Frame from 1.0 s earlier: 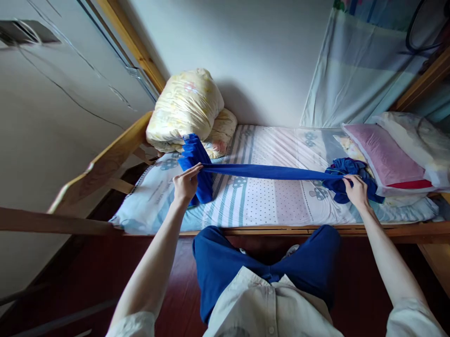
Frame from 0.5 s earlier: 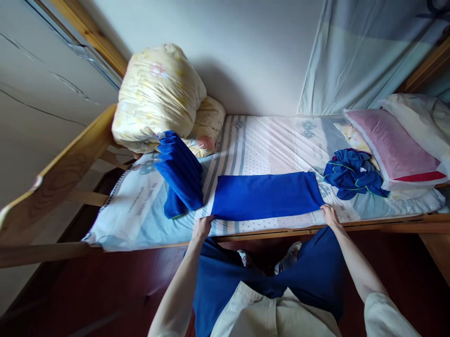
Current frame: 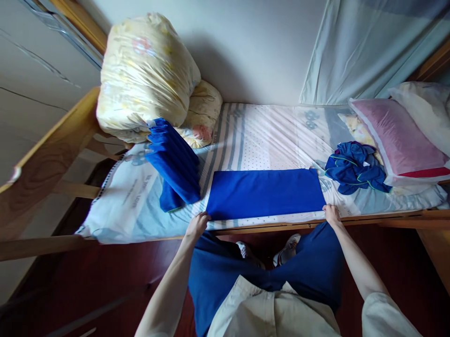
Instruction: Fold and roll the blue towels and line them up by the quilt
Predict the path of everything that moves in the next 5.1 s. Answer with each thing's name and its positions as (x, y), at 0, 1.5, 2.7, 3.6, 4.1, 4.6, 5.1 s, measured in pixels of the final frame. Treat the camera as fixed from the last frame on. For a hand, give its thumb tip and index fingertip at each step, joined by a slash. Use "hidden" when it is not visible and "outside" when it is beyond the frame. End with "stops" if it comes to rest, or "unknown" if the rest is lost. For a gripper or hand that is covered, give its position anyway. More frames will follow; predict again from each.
left hand: (204, 219)/(211, 220) (242, 206)/(240, 195) (239, 205)/(240, 197) (246, 189)/(244, 179) (226, 179)/(220, 171) stops
right hand: (328, 211)/(322, 209) (319, 195)/(319, 189) (262, 201)/(264, 190) (262, 201)/(264, 191) (262, 201)/(264, 191) (264, 193)/(263, 184) (306, 178)/(311, 171)

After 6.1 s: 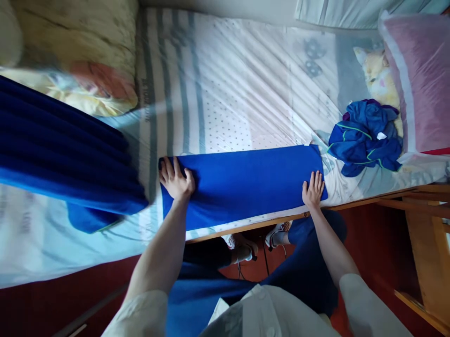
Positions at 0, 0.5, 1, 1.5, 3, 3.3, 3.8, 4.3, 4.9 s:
blue towel: (246, 185) (246, 185) (246, 185) (246, 185) (283, 239) (310, 254) (349, 333) outside (273, 237)
left hand: (188, 170)/(176, 158) (196, 225)/(183, 213) (222, 221)/(223, 206) (251, 177)/(257, 169) (250, 154)/(258, 148) (192, 185)/(197, 151) unknown
right hand: (306, 183)/(313, 171) (312, 184)/(314, 174) (284, 214)/(281, 211) (256, 212)/(257, 214) (335, 254)/(329, 239) (427, 279)/(415, 225) outside outside (363, 194)/(363, 169)

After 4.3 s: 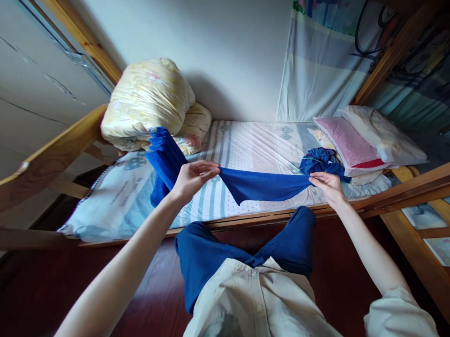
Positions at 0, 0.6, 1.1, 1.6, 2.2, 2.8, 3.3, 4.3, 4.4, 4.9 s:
blue towel: (264, 186) (257, 181) (252, 164) (253, 184) (254, 191) (254, 192) (253, 193) (253, 193) (253, 194) (253, 187)
left hand: (224, 170)/(219, 166) (229, 150)/(224, 149) (224, 174)/(223, 171) (234, 207)/(230, 204) (230, 214)/(225, 213) (234, 189)/(227, 190) (234, 174)/(228, 173) (233, 174)/(234, 172) (233, 174)/(234, 172) (246, 175)/(245, 169)
right hand: (307, 178)/(310, 175) (285, 155)/(288, 152) (279, 175)/(279, 175) (274, 203)/(274, 203) (275, 207)/(282, 209) (269, 187)/(276, 189) (266, 171)/(272, 173) (266, 172)/(267, 170) (265, 173)/(267, 172) (255, 176)/(254, 170)

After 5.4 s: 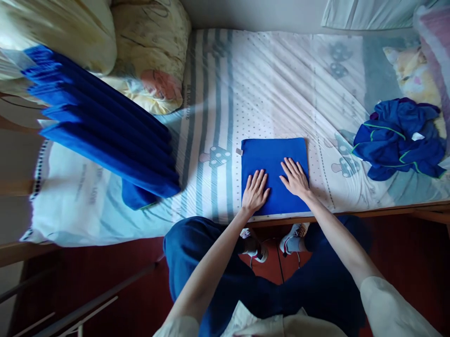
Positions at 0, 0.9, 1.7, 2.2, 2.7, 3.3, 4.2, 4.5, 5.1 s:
blue towel: (276, 175) (276, 175) (276, 175) (276, 177) (278, 178) (278, 178) (278, 182) (277, 178) (277, 185)
left hand: (268, 187)/(266, 171) (261, 156)/(255, 143) (252, 212)/(244, 199) (243, 212)/(245, 208) (243, 211)/(246, 213) (245, 209)/(248, 210) (251, 216)/(250, 209) (248, 209)/(249, 207) (247, 207)/(246, 206)
right hand: (282, 172)/(282, 157) (284, 154)/(288, 138) (304, 202)/(304, 188) (308, 206)/(308, 203) (306, 204)/(306, 207) (309, 205)/(308, 206) (309, 207)/(307, 204) (308, 201)/(309, 200) (308, 201)/(307, 202)

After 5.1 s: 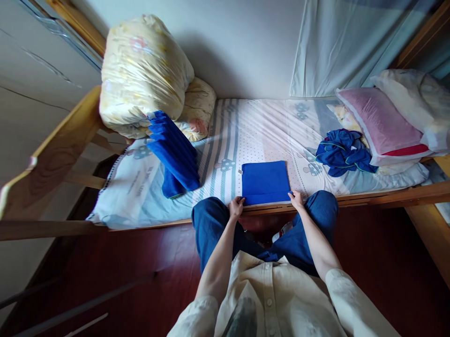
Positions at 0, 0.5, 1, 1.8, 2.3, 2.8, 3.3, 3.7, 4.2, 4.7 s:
left hand: (244, 197)/(244, 198) (243, 198)/(244, 201) (243, 198)/(243, 201) (249, 208)/(252, 196) (244, 206)/(252, 198) (243, 203)/(247, 199) (243, 196)/(242, 196) stops
right hand: (288, 192)/(288, 194) (288, 193)/(289, 198) (288, 193)/(289, 195) (287, 202)/(280, 194) (289, 197)/(282, 192) (288, 198)/(284, 195) (288, 192)/(288, 191) stops

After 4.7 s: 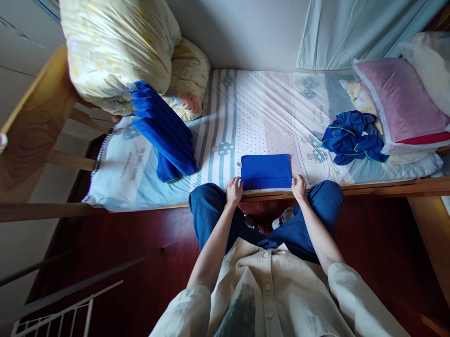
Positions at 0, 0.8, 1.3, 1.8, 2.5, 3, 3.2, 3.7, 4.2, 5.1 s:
blue towel: (266, 171) (265, 171) (265, 174) (265, 174) (262, 175) (263, 175) (263, 175) (263, 174) (263, 182) (263, 180)
left hand: (242, 182)/(243, 178) (246, 187)/(253, 179) (239, 189)/(247, 180) (241, 180)/(239, 178) (236, 178)/(237, 178) (235, 178)/(235, 176) (243, 182)/(244, 175) (245, 184)/(250, 174) (240, 193)/(249, 185) (237, 179)/(237, 179)
right hand: (292, 179)/(290, 175) (288, 183)/(281, 177) (289, 184)/(285, 179) (288, 175)/(289, 180) (285, 176)/(287, 180) (288, 175)/(287, 174) (284, 178)/(281, 174) (283, 181)/(277, 173) (286, 187)/(279, 182) (285, 176)/(288, 181)

